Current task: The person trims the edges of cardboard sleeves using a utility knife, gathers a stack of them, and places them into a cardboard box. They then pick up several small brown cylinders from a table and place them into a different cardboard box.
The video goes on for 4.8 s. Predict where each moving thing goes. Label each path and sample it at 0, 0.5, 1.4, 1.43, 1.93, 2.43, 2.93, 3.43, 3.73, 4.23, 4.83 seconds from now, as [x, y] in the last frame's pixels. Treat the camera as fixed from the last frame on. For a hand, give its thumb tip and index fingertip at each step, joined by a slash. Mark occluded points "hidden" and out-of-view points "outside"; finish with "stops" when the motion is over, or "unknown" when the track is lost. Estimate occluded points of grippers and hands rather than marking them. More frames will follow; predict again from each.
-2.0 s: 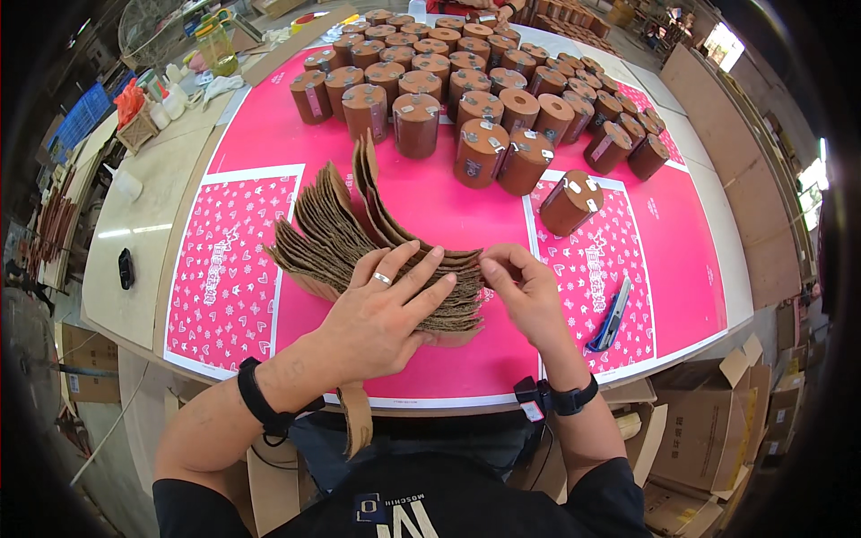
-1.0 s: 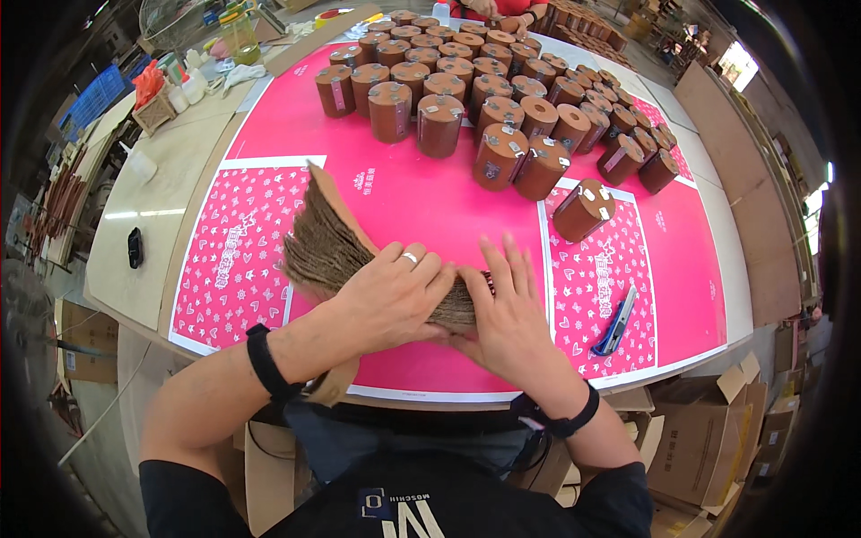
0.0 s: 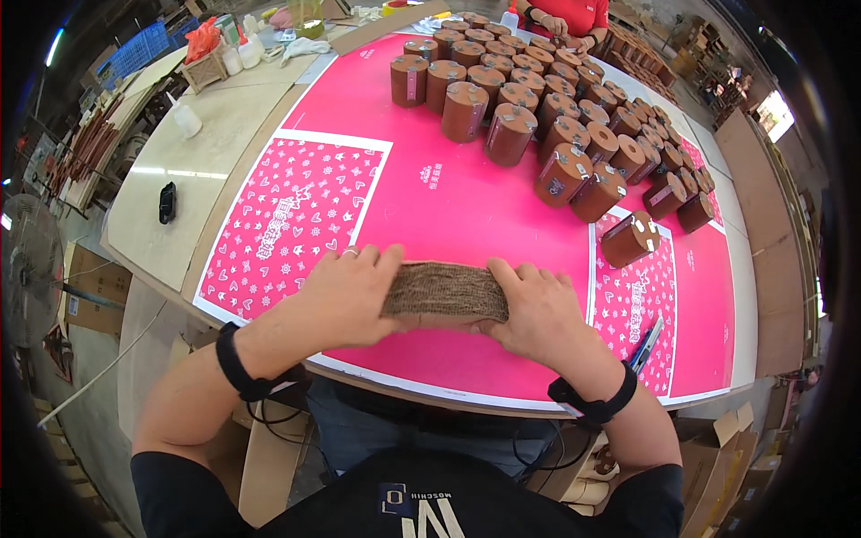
stack of brown cardboard sleeves: [441, 293] [451, 250] [441, 309] [441, 307] [442, 315] [444, 320] [446, 311] [451, 300] [455, 304] [465, 289] [458, 315]
left hand: [404, 320]/[399, 265] [409, 291]/[382, 227] [399, 351]/[372, 284] [400, 346]/[372, 285] [385, 343]/[353, 279] [367, 368]/[386, 308] [378, 351]/[361, 258] [401, 354]/[364, 259] [399, 347]/[384, 260] [403, 310]/[388, 259] [377, 340]/[372, 286]
right hand: [478, 326]/[495, 264] [483, 276]/[517, 240] [433, 337]/[444, 276] [433, 334]/[447, 275] [423, 350]/[434, 262] [467, 368]/[438, 331] [450, 360]/[435, 278] [434, 340]/[411, 257] [429, 345]/[407, 272] [415, 309]/[424, 247] [468, 356]/[472, 275]

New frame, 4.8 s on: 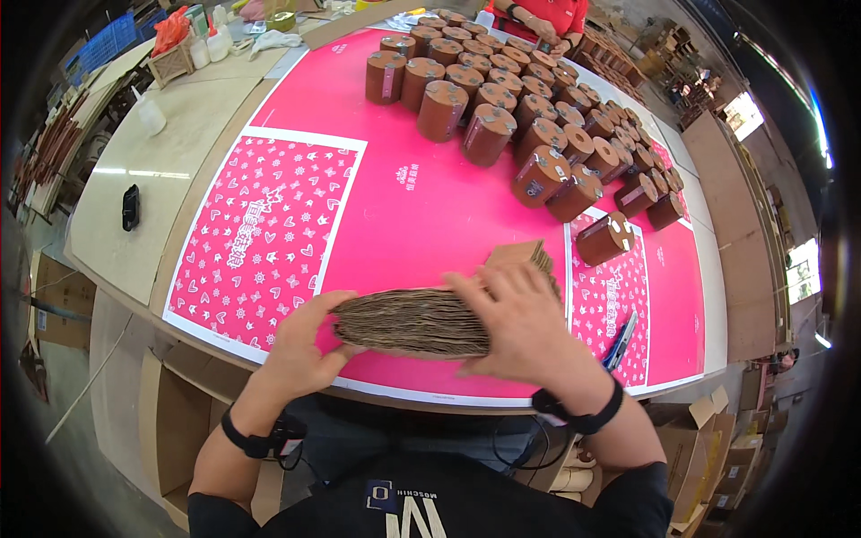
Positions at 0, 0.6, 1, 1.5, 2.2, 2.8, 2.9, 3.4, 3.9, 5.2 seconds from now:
stack of brown cardboard sleeves: [447, 319] [461, 306] [449, 288] [425, 310] [414, 297] [429, 254] [428, 252] [457, 370] [489, 348] [474, 331]
left hand: [364, 349]/[357, 293] [410, 336]/[420, 271] [429, 328]/[407, 256] [402, 340]/[401, 267] [433, 325]/[422, 265] [450, 279]/[417, 230] [445, 276]/[412, 227] [486, 369]/[457, 292] [480, 315]/[457, 289] [414, 364]/[419, 290]
right hand: [458, 360]/[459, 278] [496, 337]/[512, 276] [489, 302]/[510, 253] [498, 343]/[508, 287] [472, 337]/[488, 272] [459, 259]/[483, 225] [456, 257]/[479, 224] [523, 357]/[539, 261] [505, 281]/[519, 199] [520, 364]/[527, 286]

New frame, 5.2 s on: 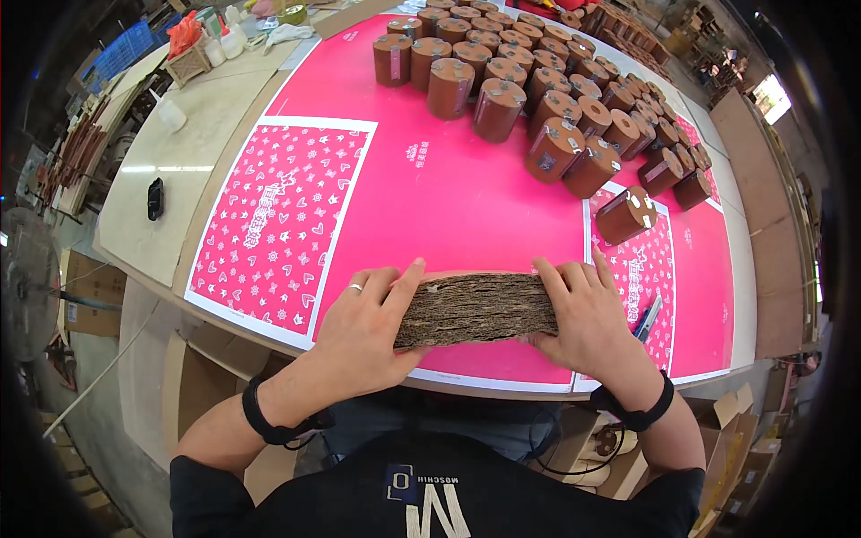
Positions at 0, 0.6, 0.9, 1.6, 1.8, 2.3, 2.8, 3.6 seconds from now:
stack of brown cardboard sleeves: [478, 308] [470, 308] [467, 303] [471, 297] [469, 298] [466, 297] [478, 292] [475, 285]
left hand: [416, 340]/[418, 264] [424, 336]/[418, 257] [424, 340]/[424, 277] [425, 335]/[429, 269] [425, 332]/[425, 262] stops
right hand: [528, 344]/[534, 261] [467, 282]/[452, 268] [468, 277]/[451, 261] [464, 261]/[452, 246] [460, 262]/[452, 248] [454, 266]/[452, 257] [466, 235]/[466, 225] [452, 291]/[460, 208]

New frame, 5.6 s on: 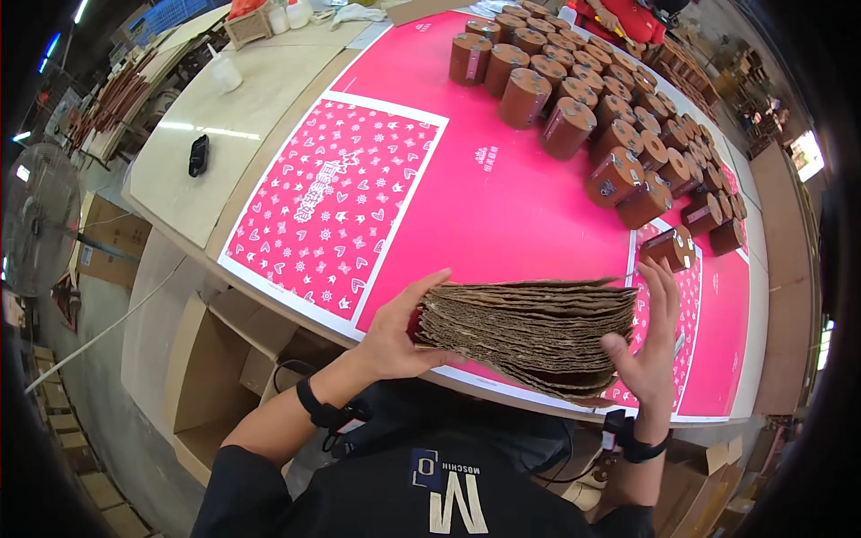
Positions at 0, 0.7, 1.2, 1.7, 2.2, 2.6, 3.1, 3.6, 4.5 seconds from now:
stack of brown cardboard sleeves: [525, 332] [509, 309] [508, 318] [516, 304] [524, 323] [527, 322] [510, 326] [495, 299] [501, 271]
left hand: [459, 359]/[447, 271] [454, 359]/[418, 251] [443, 361]/[444, 269] [459, 324]/[438, 276] [449, 348]/[454, 298] [447, 353]/[443, 294] [447, 346]/[442, 291] [455, 342]/[421, 292] [487, 354]/[431, 295]
right hand: [599, 338]/[645, 266] [489, 348]/[477, 264] [469, 353]/[486, 274] [479, 315]/[494, 269] [478, 355]/[490, 284] [477, 349]/[482, 295] [494, 347]/[516, 277] [484, 322]/[525, 268] [512, 288]/[548, 235]

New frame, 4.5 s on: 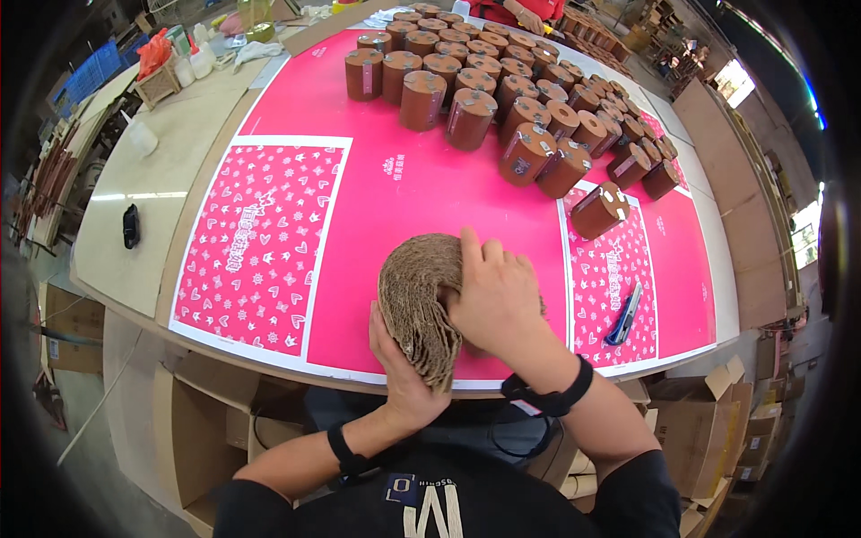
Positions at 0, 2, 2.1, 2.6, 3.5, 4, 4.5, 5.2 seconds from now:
stack of brown cardboard sleeves: [433, 276] [440, 303] [442, 302] [450, 307] [465, 326] [432, 333] [435, 323] [415, 277]
left hand: [443, 358]/[370, 316] [427, 300]/[424, 235] [427, 300]/[424, 238] [436, 293]/[408, 236] [443, 310]/[431, 254] [433, 320]/[445, 254] [442, 382]/[407, 286] [383, 307]/[362, 248]
right hand: [448, 289]/[471, 229] [523, 237]/[484, 241] [529, 229]/[482, 241] [502, 276]/[475, 244] [514, 317]/[489, 271] [508, 296]/[511, 217] [480, 312]/[478, 246] [430, 307]/[434, 241]

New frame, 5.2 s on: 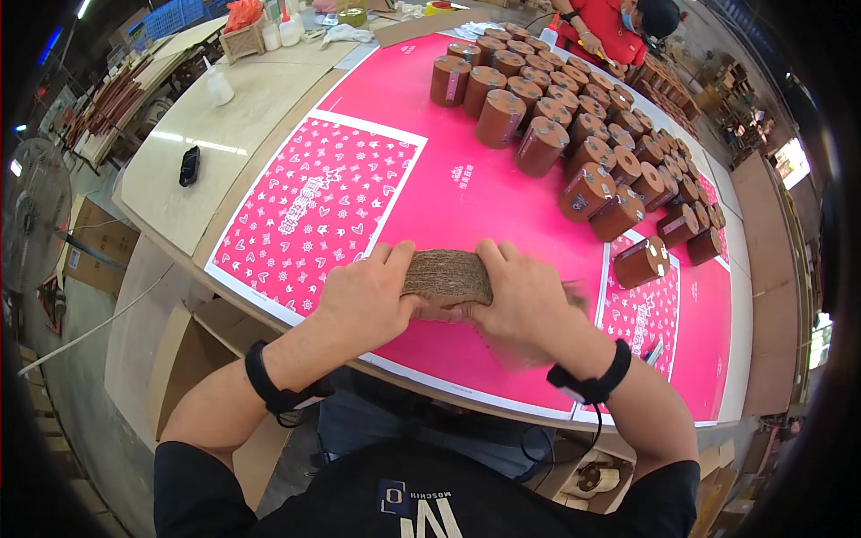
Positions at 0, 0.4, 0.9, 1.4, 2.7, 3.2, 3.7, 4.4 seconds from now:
stack of brown cardboard sleeves: [457, 280] [460, 290] [474, 308] [499, 320] [466, 314] [390, 403] [259, 427] [258, 432]
left hand: [420, 300]/[414, 240] [404, 307]/[390, 233] [411, 338]/[401, 252] [420, 344]/[391, 245] [410, 336]/[393, 257] [333, 434]/[311, 382] [233, 454]/[227, 436] [261, 436]/[255, 404]
right hand: [463, 311]/[483, 250] [465, 313]/[486, 259] [527, 334]/[540, 262] [642, 331]/[594, 291] [518, 347]/[526, 277] [493, 412]/[480, 342] [270, 397]/[282, 352] [271, 412]/[252, 368]

